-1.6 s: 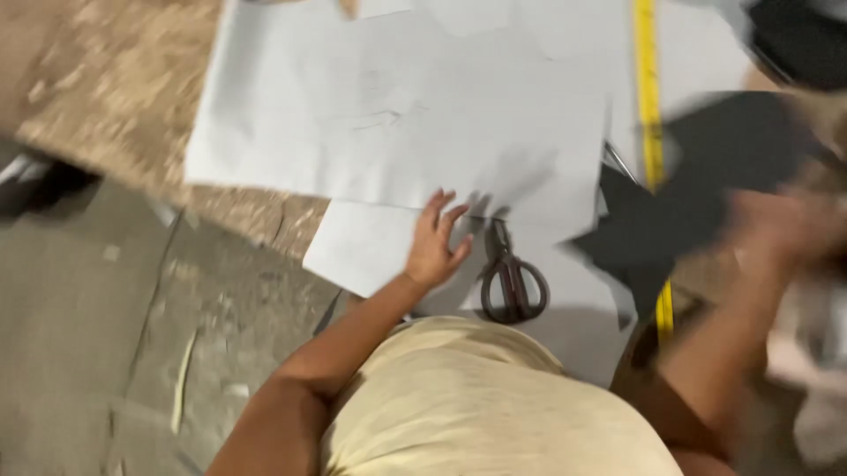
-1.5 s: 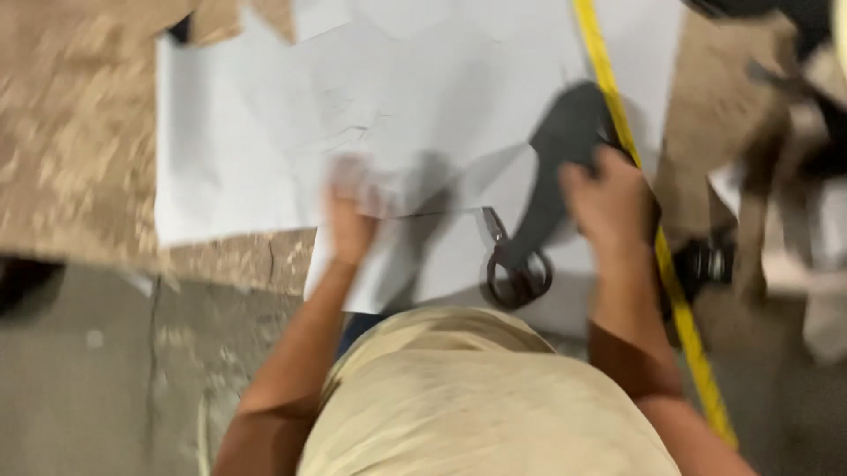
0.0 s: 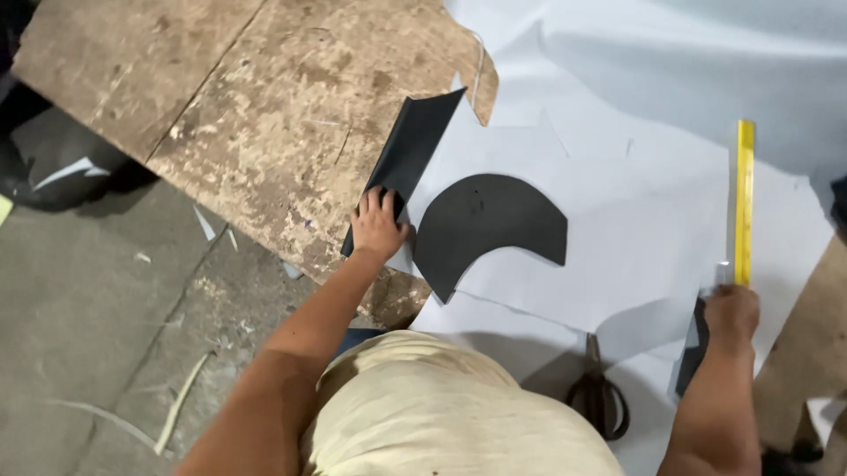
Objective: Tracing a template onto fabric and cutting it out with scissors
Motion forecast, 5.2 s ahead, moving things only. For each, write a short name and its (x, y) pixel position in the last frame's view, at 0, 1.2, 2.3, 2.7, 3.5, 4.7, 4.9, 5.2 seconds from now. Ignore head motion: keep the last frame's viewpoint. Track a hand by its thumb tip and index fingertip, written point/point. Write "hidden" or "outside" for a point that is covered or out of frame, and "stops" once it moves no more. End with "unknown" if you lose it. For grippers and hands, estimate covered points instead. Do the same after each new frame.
black crescent-shaped template: (490, 216) (388, 172) (348, 158) (350, 159) (349, 157) (336, 155) (338, 156) (345, 159)
black pen: (723, 278) (476, 208) (434, 223) (435, 221) (431, 215) (338, 201) (380, 229) (425, 238)
pale grey fabric sheet with jagged edge: (529, 218) (446, 185) stops
left hand: (405, 227)/(396, 189) (272, 163)/(271, 141) (281, 164)/(285, 141) (282, 167)/(295, 152) (283, 198)/(325, 182) (305, 182)/(335, 185) (302, 180)/(332, 185) (342, 195)/(350, 187)
right hand: (714, 286)/(712, 293) (449, 212)/(460, 224) (406, 230)/(419, 232) (406, 230)/(421, 231) (426, 223)/(450, 201) (316, 207)/(322, 201) (363, 226)/(364, 227) (413, 233)/(412, 229)

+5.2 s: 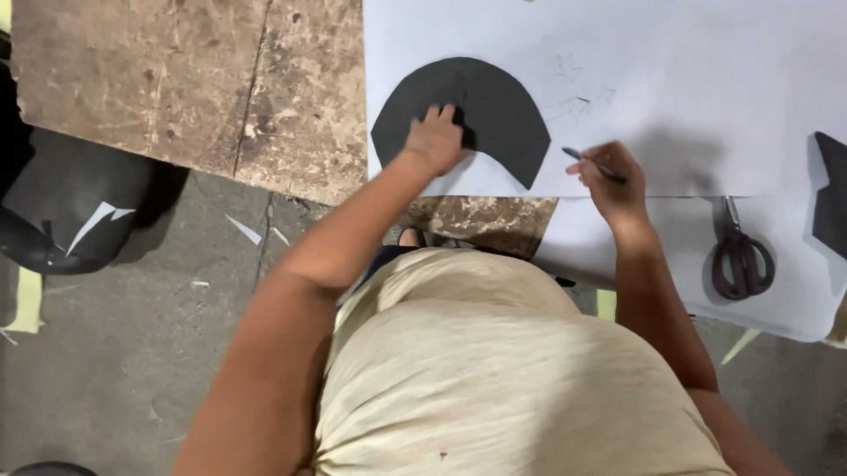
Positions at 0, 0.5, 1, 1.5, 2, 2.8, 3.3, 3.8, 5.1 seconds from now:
black crescent-shaped template: (461, 108) (458, 109) (452, 109) (450, 107) (443, 115) (461, 108) (556, 145) (674, 126) (639, 116)
black pen: (594, 165) (578, 150) (479, 121) (370, 122) (412, 50) (574, 137) (690, 194) hidden (747, 168)
pale grey fabric sheet with jagged edge: (580, 99) (580, 99) (580, 99) (580, 99) (580, 99) (580, 99) (563, 107) (536, 113) (569, 102)
left hand: (461, 151)/(461, 140) (515, 167)/(497, 115) (520, 168)/(493, 119) (518, 165)/(498, 122) (517, 169)/(501, 116) (415, 125)/(389, 109) (422, 133)/(409, 112) (391, 128)/(349, 115) (389, 131)/(360, 128)
right hand: (579, 165)/(577, 161) (579, 147)/(566, 147) (460, 133)/(457, 128) (376, 144)/(379, 140) (407, 68)/(405, 65) (556, 140)/(562, 136) (639, 175)/(663, 175) (768, 196)/(778, 207) (696, 160)/(729, 152)

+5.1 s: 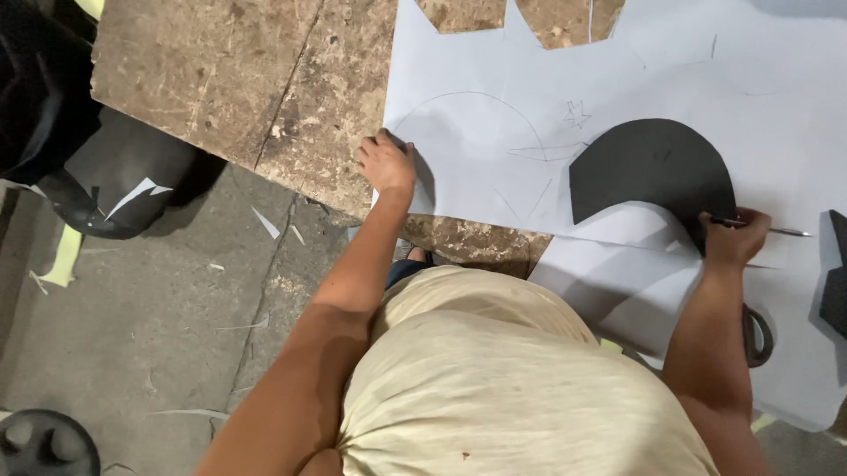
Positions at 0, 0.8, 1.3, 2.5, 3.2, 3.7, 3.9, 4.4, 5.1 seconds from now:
black crescent-shaped template: (654, 163) (546, 138) (540, 135) (534, 137) (540, 138) (541, 142) (537, 142) (532, 140) (523, 141)
black pen: (757, 227) (657, 201) (635, 187) (632, 188) (652, 196) (495, 209) (507, 195) (638, 216) (605, 235)
pale grey fabric sheet with jagged edge: (582, 139) (491, 116) (473, 117) stops
left hand: (409, 143)/(383, 136) (298, 107)/(288, 96) (458, 203)/(471, 181) (456, 193)/(466, 186) (470, 185)/(504, 166) (472, 182)/(516, 162) (485, 172)/(516, 163) (490, 166)/(524, 162) (496, 175)/(532, 167)
right hand: (706, 213)/(740, 210) (610, 206)/(642, 189) (578, 216)/(606, 178) (578, 216)/(605, 186) (647, 183)/(639, 164) (487, 201)/(476, 199) (498, 194)/(489, 191) (627, 207)/(617, 205) (602, 219)/(595, 222)

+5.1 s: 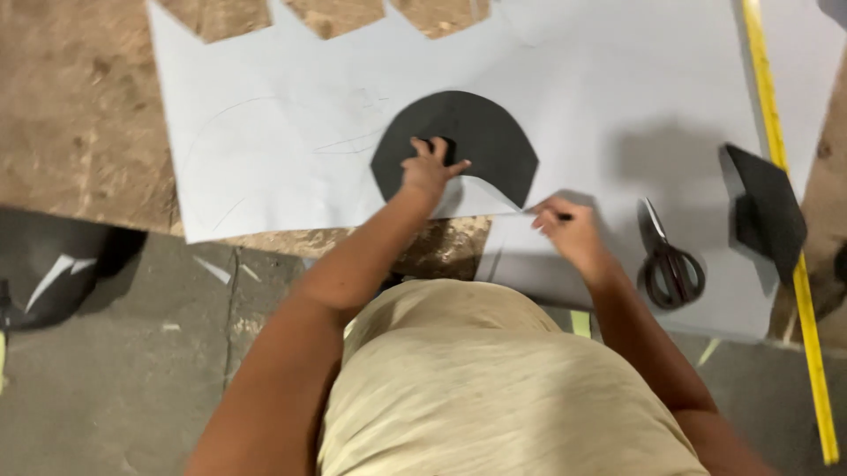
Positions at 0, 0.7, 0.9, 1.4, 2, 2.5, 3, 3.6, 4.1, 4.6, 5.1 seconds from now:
black crescent-shaped template: (455, 134) (465, 144) (464, 147) (454, 148) (444, 138) (765, 51) (737, 108) stops
scissors with maroon handles: (664, 253) (664, 253) (664, 253) (664, 253) (664, 253) (664, 253) (664, 256) (588, 280) (427, 286) (435, 274) (421, 260)
black pen: (549, 214) (377, 170) (371, 140) (506, 96) (547, 142) (777, 149) (675, 160) stops
pale grey fabric sheet with jagged edge: (381, 130) (381, 130) (381, 130) (381, 130) (381, 130) (381, 130) (381, 130) (381, 130) (403, 132) stops
left hand: (434, 179)/(466, 163) (467, 200)/(472, 179) (434, 221)/(481, 177) (417, 211)/(474, 173) (428, 217)/(447, 163) (403, 227)/(398, 201) (460, 42)/(465, 43) (356, 244)/(354, 226) (373, 233)/(377, 216) (389, 232)/(390, 210) (390, 226)/(387, 223)
right hand: (542, 205)/(536, 208) (372, 187)/(379, 187) (364, 147)/(366, 147) (495, 102)/(496, 101) (508, 157)/(521, 152) (740, 135)/(744, 152) (668, 262)/(688, 246) (554, 286)/(572, 264) (427, 283)/(427, 304) (432, 273)/(436, 276) (413, 259)/(419, 261)

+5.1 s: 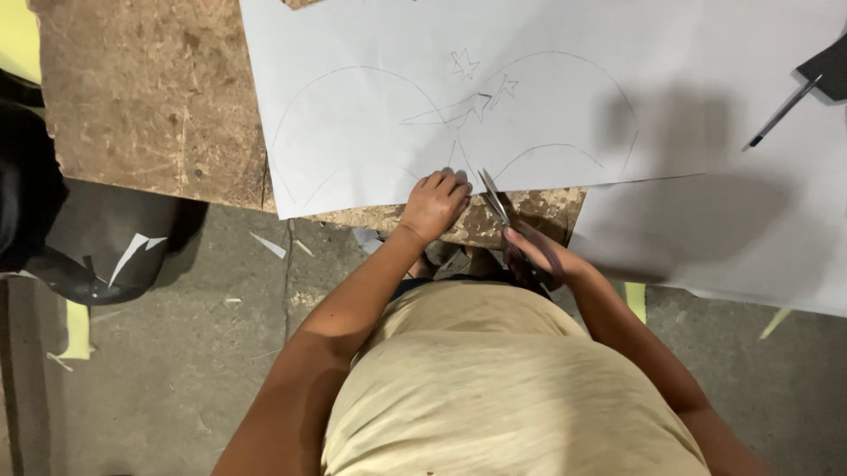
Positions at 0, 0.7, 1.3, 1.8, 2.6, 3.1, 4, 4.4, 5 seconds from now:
scissors with maroon handles: (510, 229) (493, 213) (479, 170) (466, 148) (432, 110) (402, 93) (346, 97) (318, 94) (271, 115)
pale grey fabric sheet with jagged edge: (483, 97) (480, 98) (474, 97) (465, 104) (462, 101) (461, 107) (456, 118) (459, 114) (461, 112)
left hand: (469, 195)/(466, 192) (471, 190)/(468, 195) (468, 192)/(463, 198) (464, 196)/(462, 190) (463, 206)/(463, 197) (466, 213)/(465, 204) (425, 164)/(398, 137) (428, 168)/(401, 137) (433, 168)/(409, 135)
right hand: (498, 229)/(495, 231) (486, 210)/(494, 245) (467, 166)/(475, 185) (455, 143)/(469, 161) (421, 111)/(440, 121) (397, 102)/(422, 106) (348, 104)/(371, 102) (330, 106)/(346, 100) (282, 128)/(303, 114)

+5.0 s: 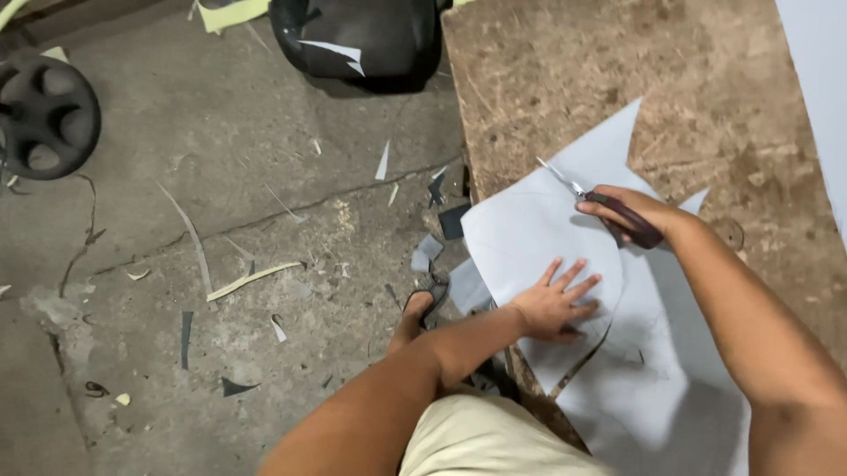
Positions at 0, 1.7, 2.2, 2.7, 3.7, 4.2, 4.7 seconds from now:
scissors with maroon handles: (593, 201) outside outside outside outside outside outside
pale grey fabric sheet with jagged edge: (639, 346) (718, 379) stops
rounded pale grey fabric piece: hidden (642, 406) (646, 411) (635, 398) (645, 443) (645, 450) (654, 464)
left hand: (575, 336)/(597, 305) (604, 378)/(617, 334) (584, 399)/(628, 370) (612, 465)/(643, 448) outside outside outside
right hand: (574, 205)/(591, 216) outside outside outside outside outside outside

